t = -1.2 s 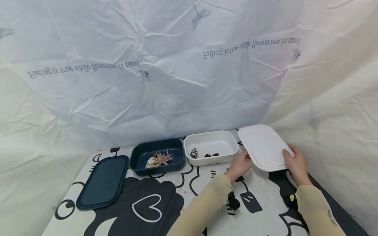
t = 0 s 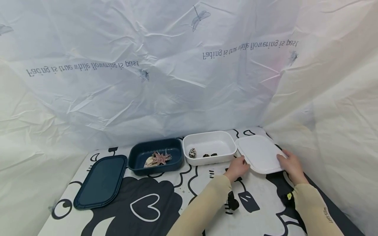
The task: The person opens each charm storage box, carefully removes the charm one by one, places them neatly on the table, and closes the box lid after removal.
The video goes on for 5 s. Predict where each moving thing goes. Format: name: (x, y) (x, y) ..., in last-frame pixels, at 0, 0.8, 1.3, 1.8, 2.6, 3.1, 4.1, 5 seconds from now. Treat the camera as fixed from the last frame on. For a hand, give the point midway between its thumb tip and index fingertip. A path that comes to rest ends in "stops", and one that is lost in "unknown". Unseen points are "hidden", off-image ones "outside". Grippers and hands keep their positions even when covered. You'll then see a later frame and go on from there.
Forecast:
left hand: (251, 167) (252, 163) (251, 162) (251, 164) (252, 165) (253, 165) (235, 143) (157, 139)

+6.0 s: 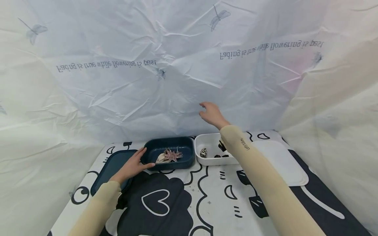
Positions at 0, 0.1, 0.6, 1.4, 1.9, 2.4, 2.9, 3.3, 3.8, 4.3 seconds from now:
pink glitter star ornament: (171, 155) (171, 155) (171, 155) (171, 155) (171, 155) (171, 155) (171, 156) (169, 154) (167, 152) (163, 141)
right hand: (201, 108) (196, 110) (178, 123) (174, 147) (176, 153) (179, 157) (181, 158) (179, 156) (174, 149) (172, 138)

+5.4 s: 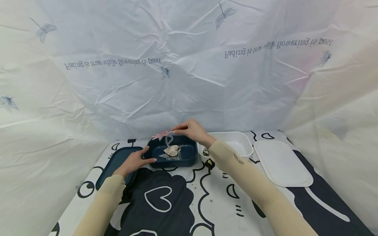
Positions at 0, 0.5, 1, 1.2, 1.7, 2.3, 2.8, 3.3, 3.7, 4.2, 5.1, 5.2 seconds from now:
pink glitter star ornament: (162, 135) (160, 147) (161, 162) (160, 169) (154, 177) (163, 182) (167, 184) (169, 188) stops
right hand: (172, 132) (173, 144) (173, 159) (172, 164) (164, 173) (171, 178) (176, 182) (180, 187) stops

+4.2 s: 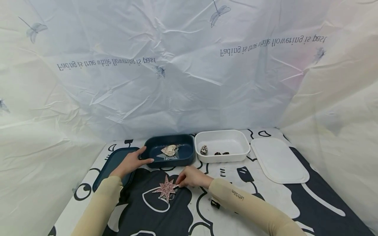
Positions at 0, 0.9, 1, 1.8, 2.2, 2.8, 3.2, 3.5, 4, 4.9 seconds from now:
right hand: (178, 187) (178, 188) (179, 188) (179, 188) (179, 188) (173, 174) (165, 151) (163, 138) (162, 127) (165, 132)

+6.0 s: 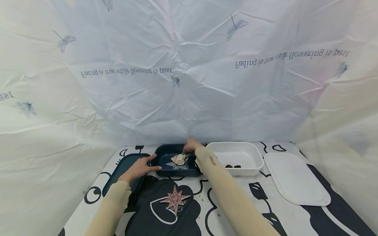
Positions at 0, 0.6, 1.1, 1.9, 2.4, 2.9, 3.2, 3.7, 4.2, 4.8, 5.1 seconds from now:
pale wooden heart ornament: (179, 159) (178, 159) (178, 159) (177, 155) (174, 155) (173, 152) (174, 148) (179, 148) (186, 156) (189, 173) (192, 183)
right hand: (183, 154) (185, 155) (187, 157) (186, 151) (176, 147) (178, 141) (181, 137) (186, 135) (194, 140) (195, 154) (196, 163)

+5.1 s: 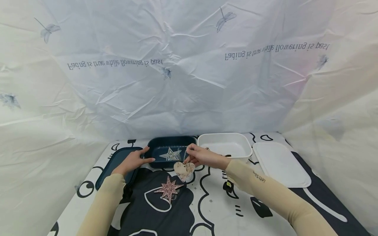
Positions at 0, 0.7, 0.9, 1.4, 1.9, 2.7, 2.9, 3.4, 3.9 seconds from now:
pale wooden heart ornament: (184, 171) (189, 184) (189, 188) (189, 190) (189, 193) (191, 189) (190, 189) stops
right hand: (188, 153) (191, 167) (191, 170) (186, 180) (187, 189) (190, 185) (188, 184) (184, 181) (185, 182)

